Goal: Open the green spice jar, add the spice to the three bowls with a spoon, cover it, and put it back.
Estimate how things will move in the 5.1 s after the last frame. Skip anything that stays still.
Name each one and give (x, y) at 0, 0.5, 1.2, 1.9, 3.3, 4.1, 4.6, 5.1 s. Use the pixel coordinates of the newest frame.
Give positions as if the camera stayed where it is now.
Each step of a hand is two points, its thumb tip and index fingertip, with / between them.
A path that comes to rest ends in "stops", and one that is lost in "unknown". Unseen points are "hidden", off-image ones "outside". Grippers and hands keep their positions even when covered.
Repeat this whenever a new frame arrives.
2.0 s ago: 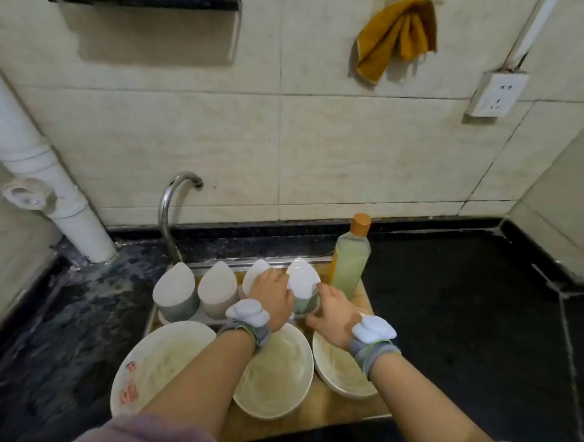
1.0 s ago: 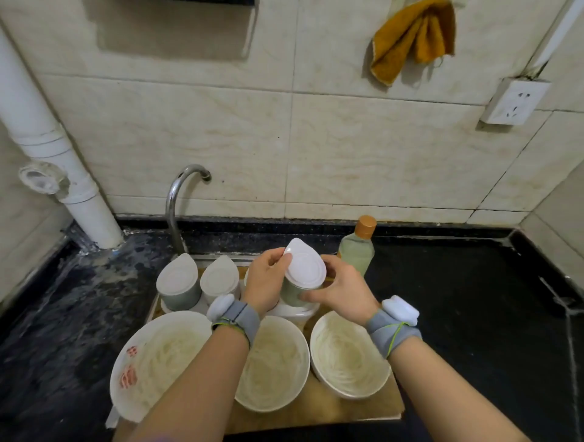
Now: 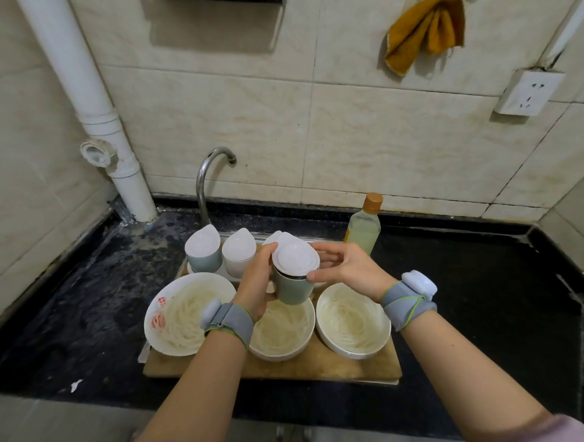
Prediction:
green spice jar with white lid: (295, 272) (296, 274) (295, 271) (299, 268) (311, 272) (294, 274) (273, 274) (239, 273)
small white spoon: hidden (298, 278) (300, 274) (309, 276) (353, 262) (301, 285) (295, 277) (295, 265)
left hand: (276, 247)/(285, 246) (288, 252)/(294, 248) (281, 252)/(286, 242) (290, 245)/(292, 240) (299, 253)/(304, 250) (282, 251)/(282, 246) (262, 255)/(259, 247) (226, 253)/(227, 253)
right hand: (310, 280)/(304, 250) (311, 281)/(309, 253) (316, 268)/(315, 274) (329, 273)/(329, 281) (378, 263)/(373, 268) (314, 282)/(311, 288) (317, 275)/(315, 278) (316, 263)/(314, 263)

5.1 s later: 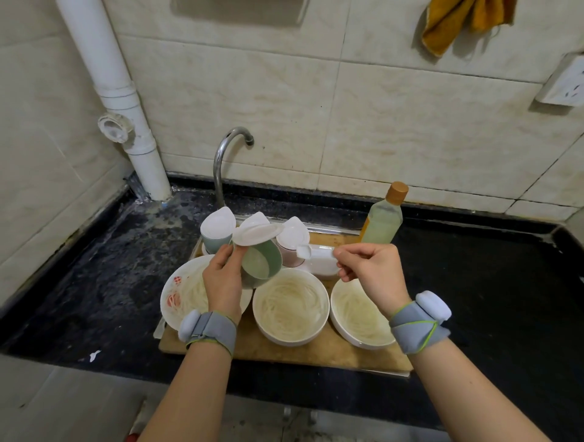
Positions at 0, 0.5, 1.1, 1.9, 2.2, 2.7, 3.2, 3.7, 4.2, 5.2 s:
green spice jar with white lid: (258, 258) (255, 256) (257, 254) (222, 255) (179, 265) (161, 271) (166, 269) (215, 265) (230, 262) (310, 214)
small white spoon: (316, 252) (310, 242) (263, 267) (252, 256) (239, 245) (218, 250) (212, 244) (211, 272) (233, 274) hidden
left hand: (246, 236)/(246, 237) (243, 237)/(246, 236) (243, 238)/(238, 229) (210, 234)/(208, 234) (155, 247)/(161, 251) (136, 255)/(143, 259) (147, 255)/(154, 256) (196, 248)/(206, 241) (213, 243)/(219, 239) (305, 194)/(309, 195)
right hand: (337, 252)/(335, 252) (333, 247)/(329, 243) (275, 263)/(273, 269) (274, 253)/(272, 258) (261, 245)/(258, 248) (236, 248)/(232, 249) (235, 241)/(231, 244) (221, 263)/(225, 264) (246, 217)/(247, 236) (327, 207)/(321, 206)

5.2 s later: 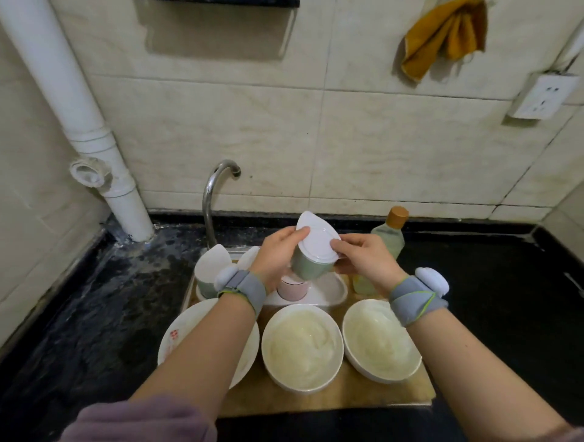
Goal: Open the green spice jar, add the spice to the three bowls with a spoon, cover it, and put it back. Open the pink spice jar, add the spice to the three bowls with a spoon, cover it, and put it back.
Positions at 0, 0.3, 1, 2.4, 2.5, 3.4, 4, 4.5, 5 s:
green spice jar with white lid: (314, 249) (344, 243) (347, 264) (352, 283) stops
pink spice jar with white lid: (293, 286) (293, 286) (293, 286) (296, 269) (297, 268) (316, 250) (317, 266) (318, 266) (323, 266)
left hand: (307, 229)/(311, 228) (331, 228)/(327, 227) (326, 258)/(322, 252) (277, 273)/(286, 289) (278, 271)/(287, 288) (282, 228)/(292, 228) (283, 247)/(295, 254) (304, 245)/(308, 243) (303, 248)/(303, 249)
right hand: (332, 241)/(325, 240) (351, 244)/(345, 249) (344, 269)/(343, 276) (285, 282)/(298, 252) (287, 283)/(298, 250) (316, 276)/(303, 218) (333, 273)/(318, 239) (328, 269)/(314, 240) (331, 269)/(341, 276)

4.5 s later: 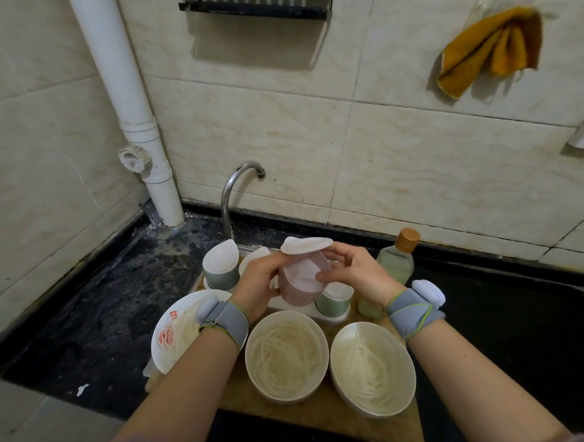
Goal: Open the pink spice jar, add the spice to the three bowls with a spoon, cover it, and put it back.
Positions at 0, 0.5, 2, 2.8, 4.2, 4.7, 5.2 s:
pink spice jar with white lid: (302, 274) (309, 276) (337, 285) (345, 285) (286, 280) (259, 278) (260, 277)
small white spoon: (306, 276) (309, 281) (388, 286) (403, 285) (316, 277) (305, 278) (302, 278)
left hand: (297, 252)/(303, 251) (297, 255)/(300, 256) (330, 261)/(332, 264) (343, 259)/(343, 264) (278, 259)/(283, 260) (246, 258)/(245, 257) (247, 258)/(245, 255)
right hand: (318, 280)/(310, 249) (324, 282)/(333, 290) (416, 281)/(409, 280) (436, 284)/(427, 280) (340, 272)/(336, 273) (330, 269)/(325, 269) (328, 271)/(323, 269)

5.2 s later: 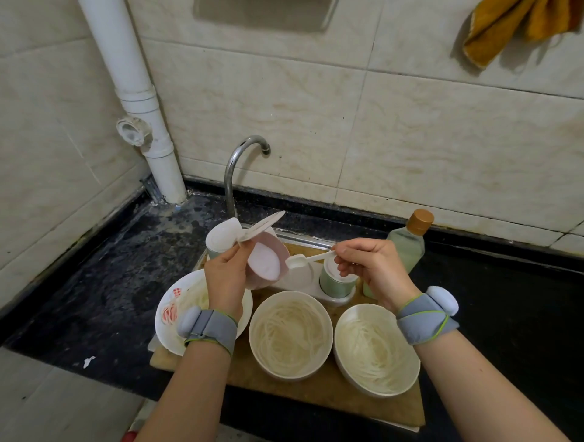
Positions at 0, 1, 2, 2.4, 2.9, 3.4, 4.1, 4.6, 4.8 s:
pink spice jar with white lid: (265, 256) (251, 254) (162, 264) (159, 265) (175, 263) (233, 267) (256, 264) (274, 267) (279, 270)
small white spoon: (309, 259) (260, 260) (223, 247) (220, 249) (230, 241) (241, 269) (263, 272) (282, 272) (287, 278)
left hand: (251, 236)/(249, 233) (237, 237)/(242, 237) (141, 249)/(152, 255) (141, 251)/(148, 262) (158, 245)/(165, 255) (220, 246)/(227, 245) (240, 242)/(247, 241) (250, 257)/(257, 260) (255, 248)/(268, 247)
right hand: (336, 252)/(331, 250) (280, 253)/(275, 252) (249, 241)/(243, 241) (244, 243)/(240, 239) (254, 239)/(248, 240) (256, 260)/(255, 262) (276, 260)/(278, 263) (294, 220)/(292, 230) (309, 239)/(303, 237)

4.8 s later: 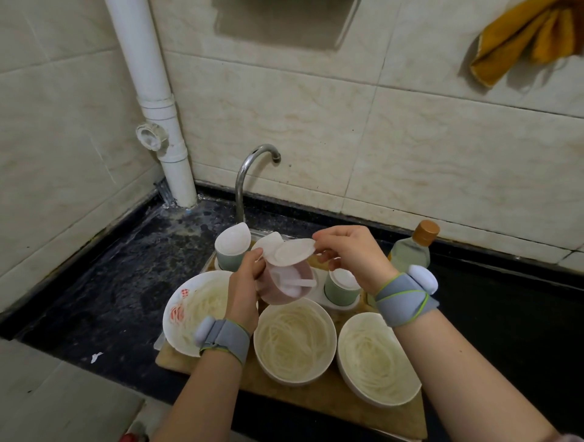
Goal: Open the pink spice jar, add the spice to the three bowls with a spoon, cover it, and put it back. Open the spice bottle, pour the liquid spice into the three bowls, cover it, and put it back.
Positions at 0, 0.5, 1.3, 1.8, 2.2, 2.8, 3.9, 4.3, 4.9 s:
pink spice jar with white lid: (287, 273) (291, 274) (317, 232) (307, 244) (305, 257) (306, 261) (317, 261) stops
bottle with orange cap: (407, 260) (407, 260) (407, 260) (407, 260) (407, 260) (407, 260) (404, 267) (401, 269) (417, 246)
left hand: (264, 252)/(277, 251) (280, 258)/(282, 255) (311, 212)/(310, 224) (310, 233)/(303, 241) (307, 243)/(296, 255) (309, 249)/(300, 257) (399, 282)/(381, 246) (413, 281)/(394, 263) (438, 255)/(425, 233)
right hand: (316, 244)/(311, 243) (312, 278)/(313, 267) (311, 256)/(329, 233) (304, 266)/(325, 247) (304, 270)/(324, 259) (302, 273)/(322, 263) (416, 224)/(422, 216) (412, 227)/(432, 237) (440, 166)/(463, 180)

